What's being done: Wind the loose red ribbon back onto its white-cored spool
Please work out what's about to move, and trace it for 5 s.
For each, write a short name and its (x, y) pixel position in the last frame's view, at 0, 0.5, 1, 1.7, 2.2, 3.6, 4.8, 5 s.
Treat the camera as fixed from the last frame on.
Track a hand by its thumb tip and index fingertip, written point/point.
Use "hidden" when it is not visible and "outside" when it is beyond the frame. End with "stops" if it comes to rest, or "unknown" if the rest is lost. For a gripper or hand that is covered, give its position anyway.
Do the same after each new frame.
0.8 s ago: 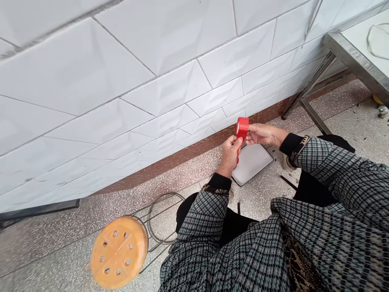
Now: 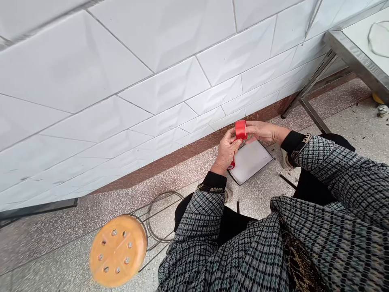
red ribbon spool with white core: (241, 130) (246, 136) (248, 127) (245, 122) (244, 122) (241, 130) (241, 125) (242, 123)
left hand: (244, 138)/(240, 129) (248, 143)/(244, 137) (242, 135)/(237, 142) (240, 134)/(241, 142) (239, 133)/(241, 143) (242, 135)/(240, 131) (240, 131)/(241, 141) (240, 133)/(240, 138)
right hand: (238, 133)/(235, 130) (246, 137)/(240, 137) (252, 129)/(246, 124) (246, 126)/(243, 119) (241, 127)/(242, 123) (243, 133)/(237, 128) (240, 130)/(239, 127) (238, 127)/(239, 127)

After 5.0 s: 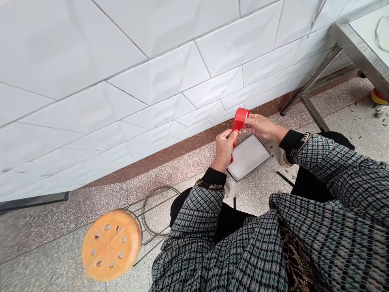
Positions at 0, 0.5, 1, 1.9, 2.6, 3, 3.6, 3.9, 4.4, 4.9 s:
red ribbon spool with white core: (241, 118) (241, 121) (242, 122) (240, 131) (245, 125) (249, 122) (245, 122) (245, 121) (245, 127) (250, 132)
left hand: (239, 128)/(239, 134) (242, 130)/(240, 138) (242, 130)/(237, 124) (244, 134)/(239, 131) (241, 128)/(238, 128) (249, 136)/(244, 119) (249, 123)/(246, 116) (246, 124)/(245, 120) (246, 125)/(245, 126) (245, 131)/(242, 138)
right hand: (237, 123)/(238, 122) (236, 124)/(238, 123) (237, 125)/(239, 126) (243, 129)/(230, 126) (250, 122)/(240, 116) (254, 120)/(244, 114) (252, 119)/(244, 112) (250, 120)/(244, 115) (251, 124)/(246, 118) (257, 125)/(237, 118)

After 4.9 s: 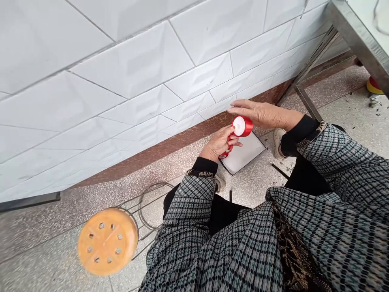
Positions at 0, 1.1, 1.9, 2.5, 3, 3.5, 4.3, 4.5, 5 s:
red ribbon spool with white core: (242, 126) (250, 105) (240, 100) (239, 105) (241, 116) (244, 127) (243, 131) (244, 133) (235, 125)
left hand: (237, 125)/(234, 133) (230, 138)/(228, 130) (244, 131)/(246, 125) (235, 119)/(237, 123) (233, 126)/(229, 107) (238, 136)/(241, 115) (240, 143)/(241, 123) (241, 146)/(243, 124) (234, 128)/(232, 130)
right hand: (249, 118)/(227, 111) (249, 111)/(253, 108) (239, 108)/(241, 103) (234, 114)/(238, 108) (238, 124)/(239, 119) (242, 134)/(242, 130) (241, 138)/(245, 135) (242, 140)/(245, 137) (235, 116)/(243, 129)

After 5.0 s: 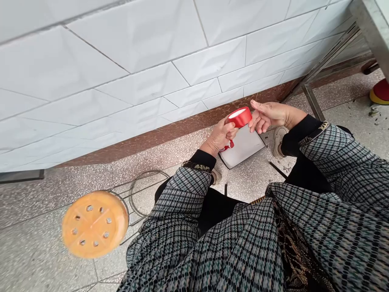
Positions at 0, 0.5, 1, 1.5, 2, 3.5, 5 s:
red ribbon spool with white core: (240, 118) (243, 125) (251, 122) (252, 123) (251, 122) (241, 109) (227, 112)
left hand: (240, 120)/(236, 123) (237, 116)/(239, 132) (238, 117)/(236, 131) (237, 117)/(228, 127) (232, 112)/(220, 123) (236, 112)/(229, 122) (225, 106)/(226, 117)
right hand: (242, 107)/(247, 123) (244, 136)/(239, 124) (245, 126)/(247, 124) (247, 126)/(253, 125) (247, 126)/(251, 123) (239, 104)/(239, 108) (233, 105)/(228, 93)

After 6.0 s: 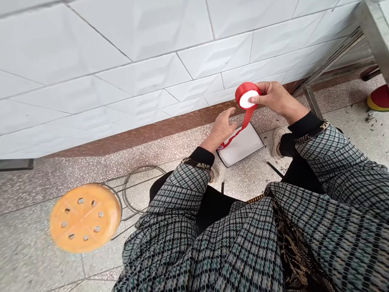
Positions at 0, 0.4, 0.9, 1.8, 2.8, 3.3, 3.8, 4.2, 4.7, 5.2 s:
red ribbon spool with white core: (247, 96) (237, 88) (243, 86) (244, 96) (245, 107) (245, 117) (240, 111) (233, 107) (242, 96) (246, 104)
left hand: (235, 124)/(236, 110) (244, 115)/(245, 105) (238, 106)/(243, 103) unknown
right hand: (244, 103)/(246, 95) (235, 97)/(237, 91) (238, 93)/(239, 87) (237, 102)/(239, 96) (242, 113)/(245, 106) (246, 118)/(244, 117) (243, 116)/(237, 103) (231, 112)/(233, 108) (242, 100)/(243, 100) (242, 109)/(246, 105)

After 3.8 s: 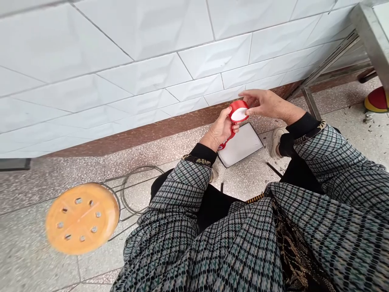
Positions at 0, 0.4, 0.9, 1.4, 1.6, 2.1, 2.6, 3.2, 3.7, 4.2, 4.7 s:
red ribbon spool with white core: (239, 111) (233, 107) (241, 96) (245, 104) (244, 107) (249, 120) (241, 107) (248, 99) (247, 100) (246, 102) (245, 113)
left hand: (234, 99)/(239, 111) (224, 97)/(236, 109) (241, 107)/(238, 116) (245, 116)/(241, 120) (242, 119)/(239, 122) (246, 110)/(239, 124) (236, 98)/(241, 109) (245, 119)/(242, 121) (239, 118)/(239, 117) (240, 116)/(236, 92) (245, 125)/(246, 101)
right hand: (242, 116)/(236, 104) (230, 112)/(233, 109) (241, 100)/(242, 100) (241, 109)/(245, 106) (243, 113)/(245, 108) (249, 124)/(251, 119) (235, 111)/(237, 106) (241, 104)/(245, 100) (241, 104)/(245, 99) (239, 103)/(243, 102) (237, 114)/(245, 114)

